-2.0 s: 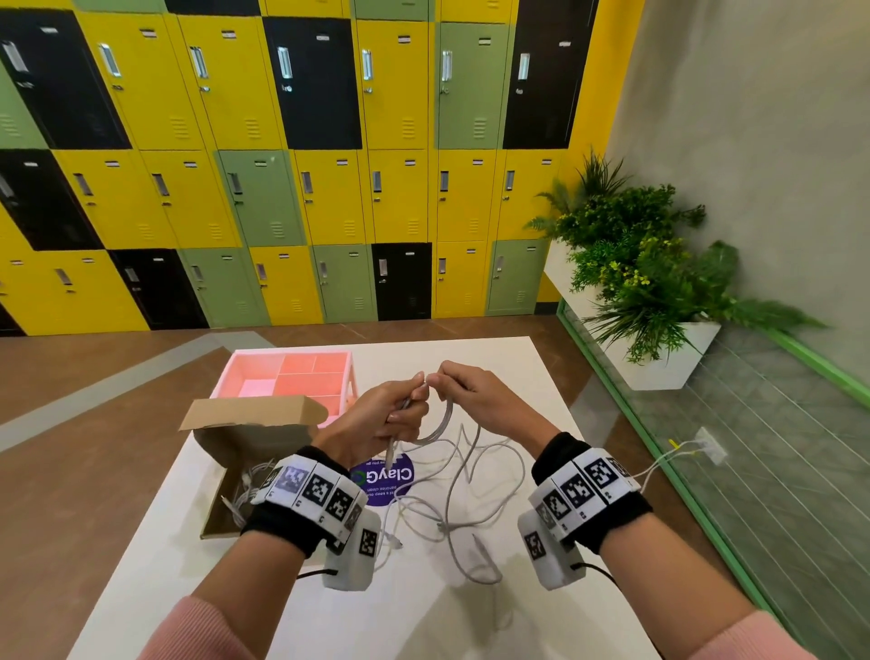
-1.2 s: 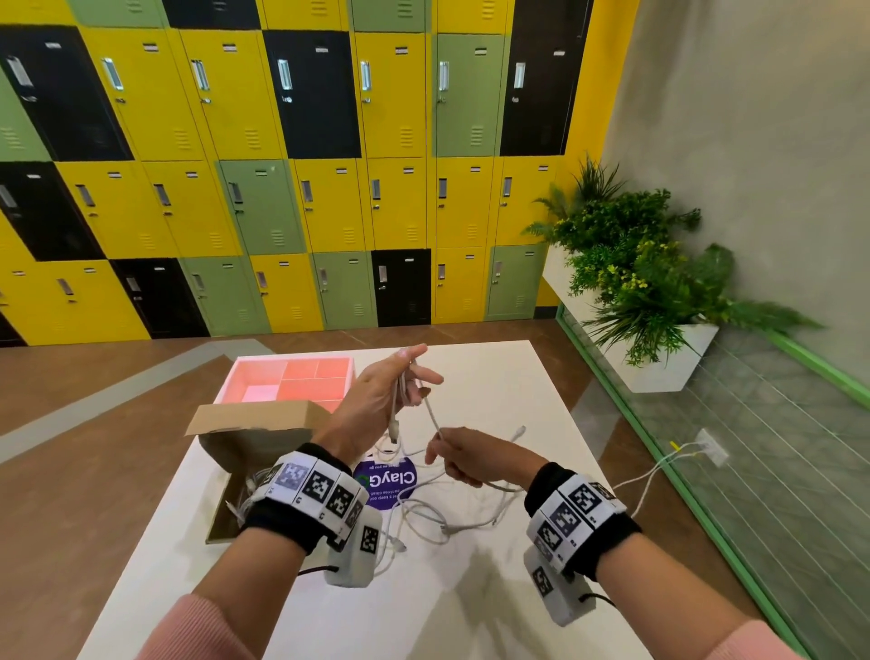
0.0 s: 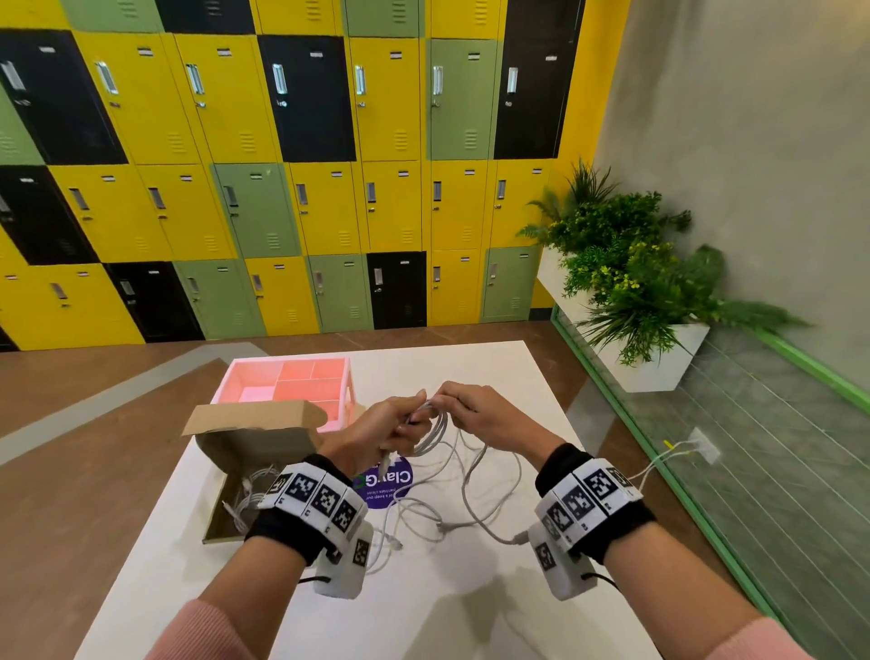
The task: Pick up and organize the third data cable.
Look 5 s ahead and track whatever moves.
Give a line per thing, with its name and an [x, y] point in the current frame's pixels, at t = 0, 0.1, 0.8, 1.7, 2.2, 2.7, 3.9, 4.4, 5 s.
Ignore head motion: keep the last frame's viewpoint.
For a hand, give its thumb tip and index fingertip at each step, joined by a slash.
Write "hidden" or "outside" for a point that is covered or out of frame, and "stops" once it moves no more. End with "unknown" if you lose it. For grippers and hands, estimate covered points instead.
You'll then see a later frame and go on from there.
coiled light grey data cable: [432, 429] [433, 429] [431, 408] [431, 410] [451, 431] [436, 417] [417, 405] [427, 415] [436, 428]
left hand: [424, 389]/[412, 417] [423, 388]/[410, 416] [414, 367]/[412, 401] [409, 368]/[402, 400] [440, 392]/[423, 421] [420, 381]/[411, 411] [400, 375]/[413, 402] [405, 385]/[413, 409] [425, 405]/[428, 428]
right hand: [433, 395]/[436, 414] [430, 394]/[436, 415] [441, 379]/[442, 399] [498, 393]/[495, 395] [493, 365]/[495, 366] [439, 386]/[427, 412] [430, 408]/[425, 405] [486, 326]/[495, 317] [526, 336]/[531, 327]

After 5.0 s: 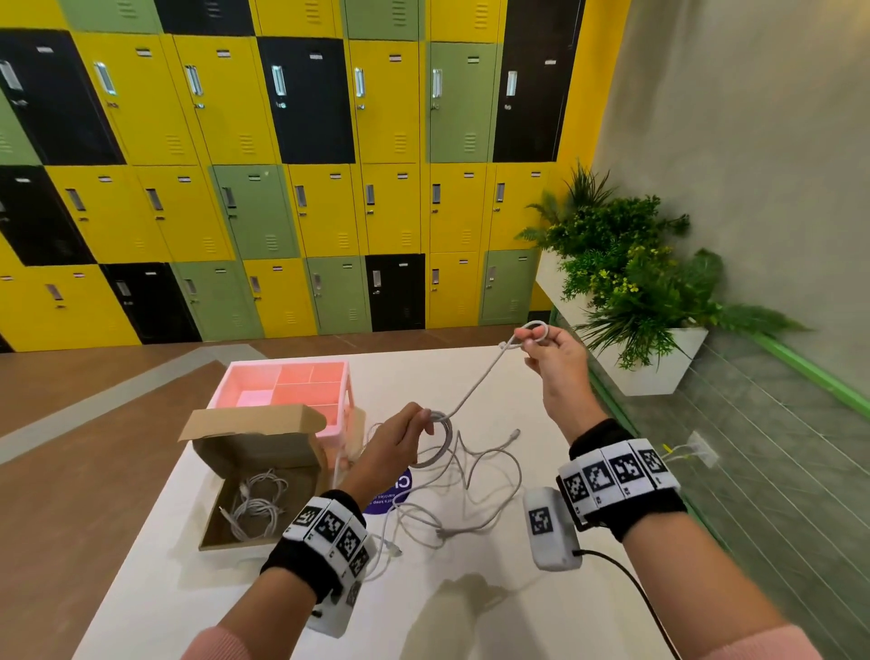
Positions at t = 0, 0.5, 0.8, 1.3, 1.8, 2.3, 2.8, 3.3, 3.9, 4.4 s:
coiled light grey data cable: [436, 434] [430, 423] [430, 422] [434, 421] [432, 416] [386, 412] [374, 413] [379, 413] [411, 406] [414, 407]
left hand: [426, 411]/[429, 434] [430, 403]/[431, 415] [432, 402]/[436, 415] [437, 406]/[434, 423] [431, 401]/[430, 419] [381, 382]/[381, 396] [359, 388]/[368, 398] [366, 390]/[377, 386] [396, 377]/[411, 376] [403, 381]/[418, 378]
right hand: [527, 341]/[533, 333] [493, 393]/[494, 385] [467, 410]/[462, 400] [442, 425]/[430, 411] [435, 435]/[432, 413] [444, 441]/[435, 446] [465, 422]/[452, 430] [477, 361]/[468, 363] [469, 383]/[462, 383] [429, 413]/[429, 407]

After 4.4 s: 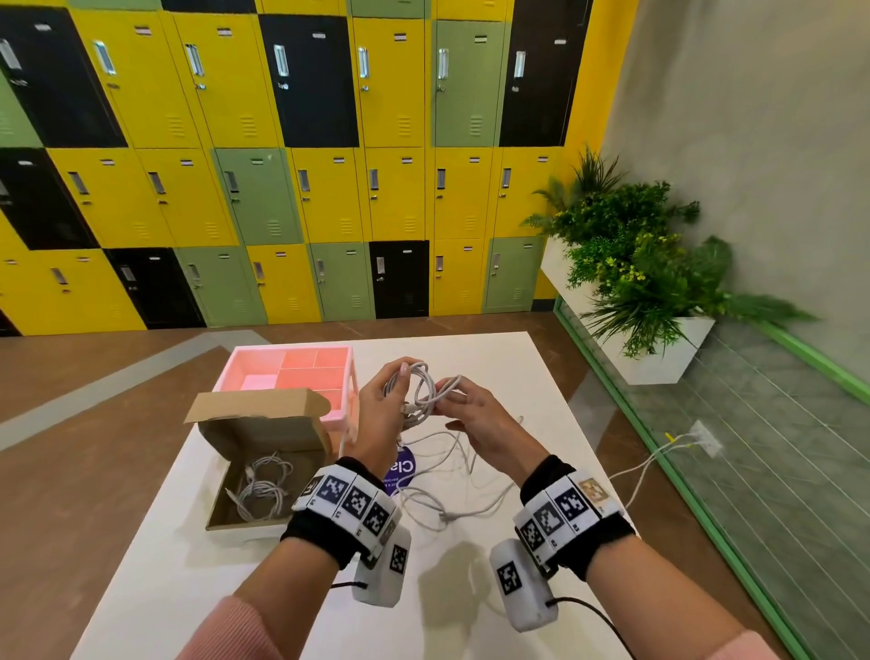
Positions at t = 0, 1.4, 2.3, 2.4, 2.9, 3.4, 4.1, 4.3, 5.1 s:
coiled light grey data cable: [419, 392] [429, 410] [430, 414] [431, 416] [418, 410] [402, 408] [410, 408] [410, 411] [416, 415]
left hand: [408, 366]/[422, 363] [417, 383]/[423, 382] [415, 381]/[428, 402] [412, 386]/[427, 404] [409, 380]/[413, 392] [392, 377]/[399, 386] [402, 396]/[407, 387] [408, 390]/[410, 401] [414, 390]/[416, 401]
right hand: [433, 398]/[434, 391] [434, 383]/[439, 409] [444, 419]/[438, 401] [445, 422]/[440, 403] [437, 422]/[443, 401] [456, 435]/[455, 436] [470, 409]/[470, 408] [448, 403]/[456, 393] [429, 413]/[420, 378]

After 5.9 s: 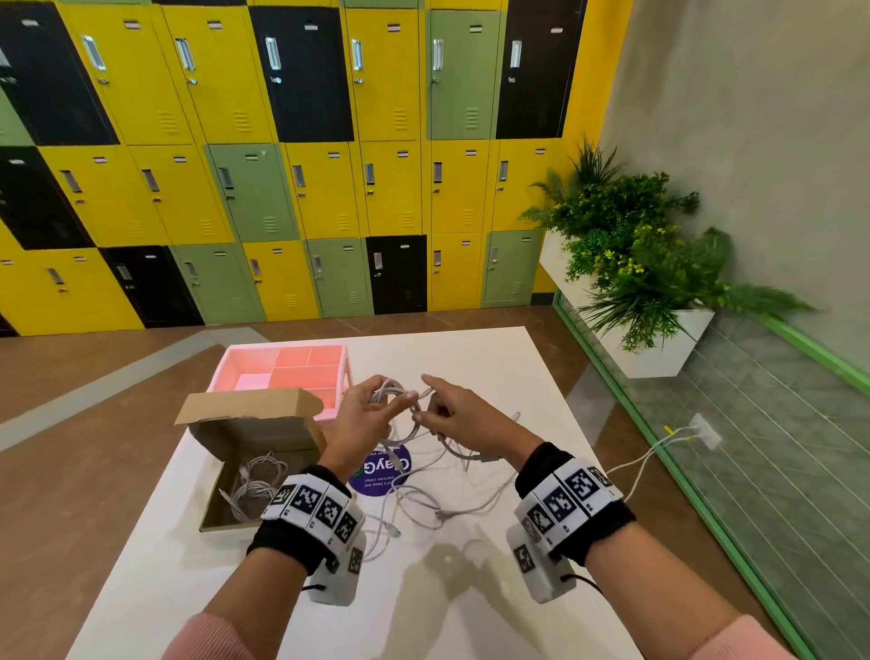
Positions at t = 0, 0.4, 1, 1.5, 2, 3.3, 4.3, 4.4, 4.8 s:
coiled light grey data cable: [400, 411] [380, 399] [378, 399] [391, 407] [390, 399] [403, 378] [421, 400] [422, 399] [428, 402]
left hand: [416, 392]/[405, 399] [385, 368]/[381, 383] [374, 369]/[361, 370] [363, 372]/[379, 393] [387, 375]/[376, 381] [385, 355]/[380, 371] [401, 378]/[399, 377] [401, 379]/[398, 372] [407, 384]/[419, 381]
right hand: [412, 414]/[419, 372] [405, 433]/[408, 414] [432, 422]/[431, 429] [450, 397]/[449, 403] [452, 392]/[451, 397] [429, 387]/[431, 389] [428, 388]/[436, 391] [431, 387]/[433, 390] [429, 395]/[428, 386]

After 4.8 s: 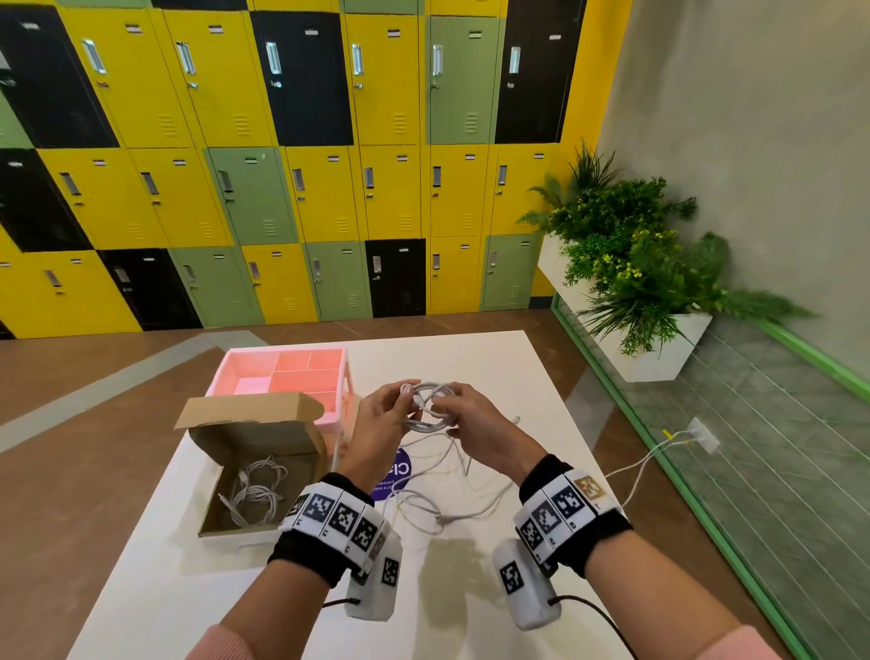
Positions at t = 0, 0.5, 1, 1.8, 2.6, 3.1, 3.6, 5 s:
coiled light grey data cable: [430, 407] [421, 413] [418, 412] [413, 420] [388, 406] [396, 412] [391, 400] [428, 401]
left hand: [409, 389]/[420, 385] [404, 393]/[413, 394] [399, 394]/[414, 390] [414, 392]/[415, 402] [382, 379]/[378, 384] [410, 404]/[408, 384] [404, 384]/[397, 374] [423, 393]/[418, 397]
right hand: [430, 400]/[429, 391] [440, 435]/[445, 406] [439, 421]/[428, 382] [432, 430]/[428, 406] [429, 419]/[425, 416] [445, 405]/[443, 406] [441, 415]/[438, 411] [437, 405]/[438, 394]

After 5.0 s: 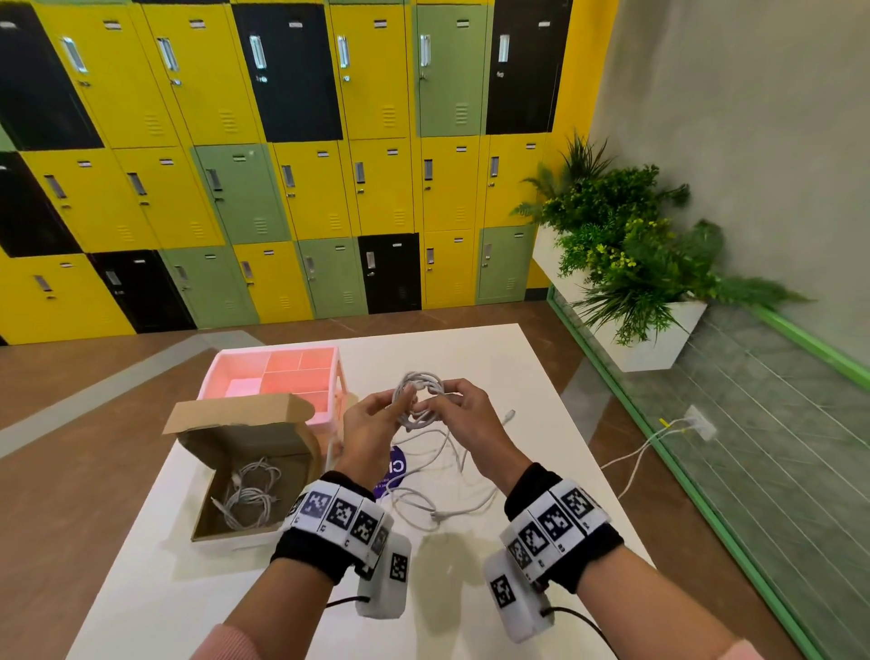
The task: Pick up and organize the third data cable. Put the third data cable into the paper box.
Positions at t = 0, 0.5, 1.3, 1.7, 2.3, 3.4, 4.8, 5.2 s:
coiled light grey data cable: [419, 399] [425, 404] [431, 408] [426, 408] [340, 494] [174, 479] [243, 489] [243, 489]
loose grey data cable: [451, 486] [451, 486] [451, 486] [451, 486] [451, 486] [451, 486] [449, 459] [432, 438]
left hand: [413, 391]/[409, 395] [417, 390]/[425, 394] [412, 388]/[427, 409] [416, 396]/[425, 407] [345, 487]/[352, 457] [257, 495]/[250, 486] [377, 505]/[377, 512] [370, 404]/[375, 417]
right hand: [427, 403]/[428, 391] [441, 392]/[432, 395] [440, 395]/[430, 397] [435, 392]/[427, 394] [373, 472]/[371, 471] [290, 486]/[297, 480] [405, 501]/[386, 490] [397, 410]/[401, 414]

